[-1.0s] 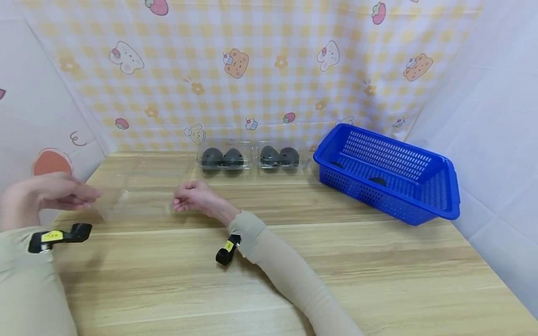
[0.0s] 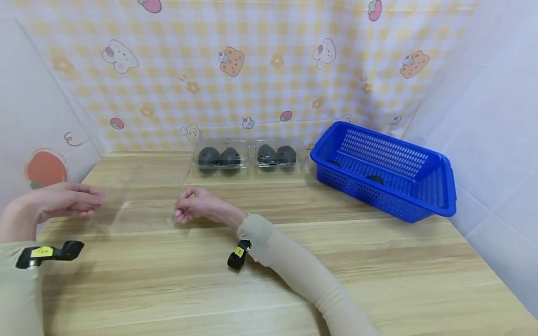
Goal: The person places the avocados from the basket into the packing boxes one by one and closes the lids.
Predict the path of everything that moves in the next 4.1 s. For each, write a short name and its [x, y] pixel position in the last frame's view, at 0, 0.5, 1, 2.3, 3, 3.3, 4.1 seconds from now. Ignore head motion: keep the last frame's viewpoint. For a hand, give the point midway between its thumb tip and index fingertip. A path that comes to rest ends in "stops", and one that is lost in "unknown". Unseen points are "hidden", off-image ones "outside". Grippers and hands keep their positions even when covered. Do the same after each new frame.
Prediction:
clear plastic clamshell box: [141, 203] [148, 208] [151, 216] [178, 229] [212, 228] [223, 227] [249, 222]
left hand: [100, 202] [104, 208] [103, 218] [131, 234] [167, 233] [180, 232] [210, 224]
right hand: [172, 207] [176, 213] [181, 211] [212, 225] [243, 226] [254, 226] [281, 221]

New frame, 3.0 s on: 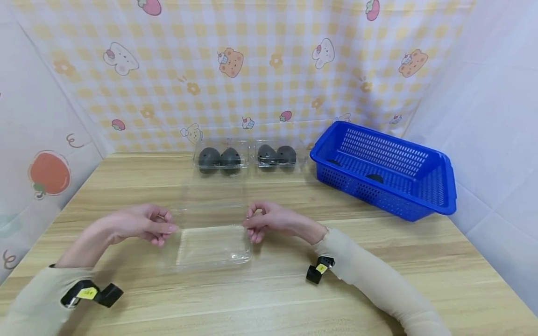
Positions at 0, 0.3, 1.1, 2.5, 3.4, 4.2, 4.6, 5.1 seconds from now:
clear plastic clamshell box: [212, 227] [223, 226] [249, 221] [259, 218] stops
left hand: [168, 232] [180, 231] [211, 224] [222, 219] stops
right hand: [243, 225] [254, 225] [281, 220] [319, 180] [365, 156] [364, 172] [363, 180] [367, 172]

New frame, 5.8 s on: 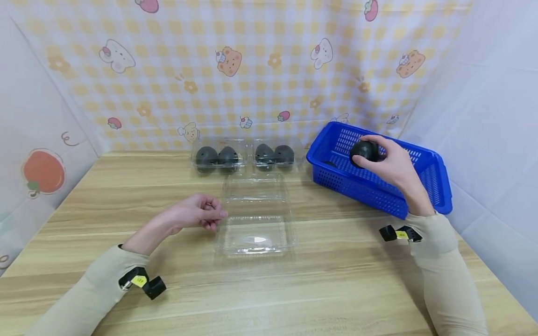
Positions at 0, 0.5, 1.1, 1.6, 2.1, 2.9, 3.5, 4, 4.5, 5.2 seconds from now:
dark green avocado: [363, 154] [336, 165] [300, 188] [262, 221] [241, 229] stops
right hand: [356, 148] [327, 161] [289, 189] [250, 223] [227, 232] [232, 216] [270, 165] [310, 142] [326, 148] [326, 161]

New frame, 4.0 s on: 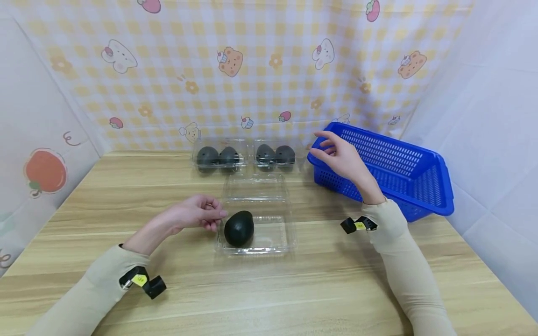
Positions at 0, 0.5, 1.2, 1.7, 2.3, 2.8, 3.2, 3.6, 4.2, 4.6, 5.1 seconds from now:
dark green avocado: [331, 167] [331, 167] [331, 167] [332, 168] [332, 166] [337, 154] [339, 145] [327, 146] [306, 159] [294, 174] [280, 201]
right hand: [311, 142] [327, 149] [327, 161] [331, 165] [331, 160] [336, 142] [339, 134] [326, 135] [304, 149] [289, 168] [273, 196]

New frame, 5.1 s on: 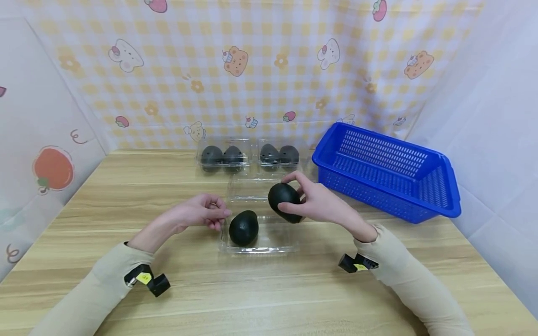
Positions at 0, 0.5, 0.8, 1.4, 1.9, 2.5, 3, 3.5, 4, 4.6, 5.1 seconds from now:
dark green avocado: [285, 202] [271, 220] [270, 221] [269, 224] stops
left hand: [223, 216] [223, 216] [223, 216] [223, 217] [224, 216] [218, 200] [221, 198] [222, 201] [221, 206] [220, 200] [218, 195]
right hand: [277, 196] [264, 215] [262, 218] [260, 221] [270, 207] [287, 194] [287, 199] [289, 201] [290, 205] [288, 197] [285, 193]

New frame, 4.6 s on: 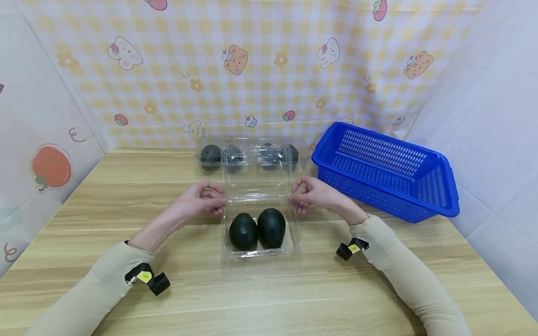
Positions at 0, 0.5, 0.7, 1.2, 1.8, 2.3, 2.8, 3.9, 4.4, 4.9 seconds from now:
clear plastic clamshell box: [259, 208] [255, 206] [254, 205] [254, 203] [255, 207] [254, 210] [255, 214] [256, 208] [255, 198] [255, 194]
dark green avocado: [243, 231] [243, 231] [243, 231] [243, 231] [243, 231] [243, 231] [243, 231] [239, 212] [239, 201] [239, 197]
dark green avocado: [272, 228] [272, 228] [272, 228] [272, 228] [272, 228] [272, 228] [272, 228] [266, 209] [264, 197] [264, 194]
left hand: [220, 199] [217, 194] [217, 192] [216, 190] [215, 191] [213, 190] [215, 194] [217, 199] [216, 191] [217, 197]

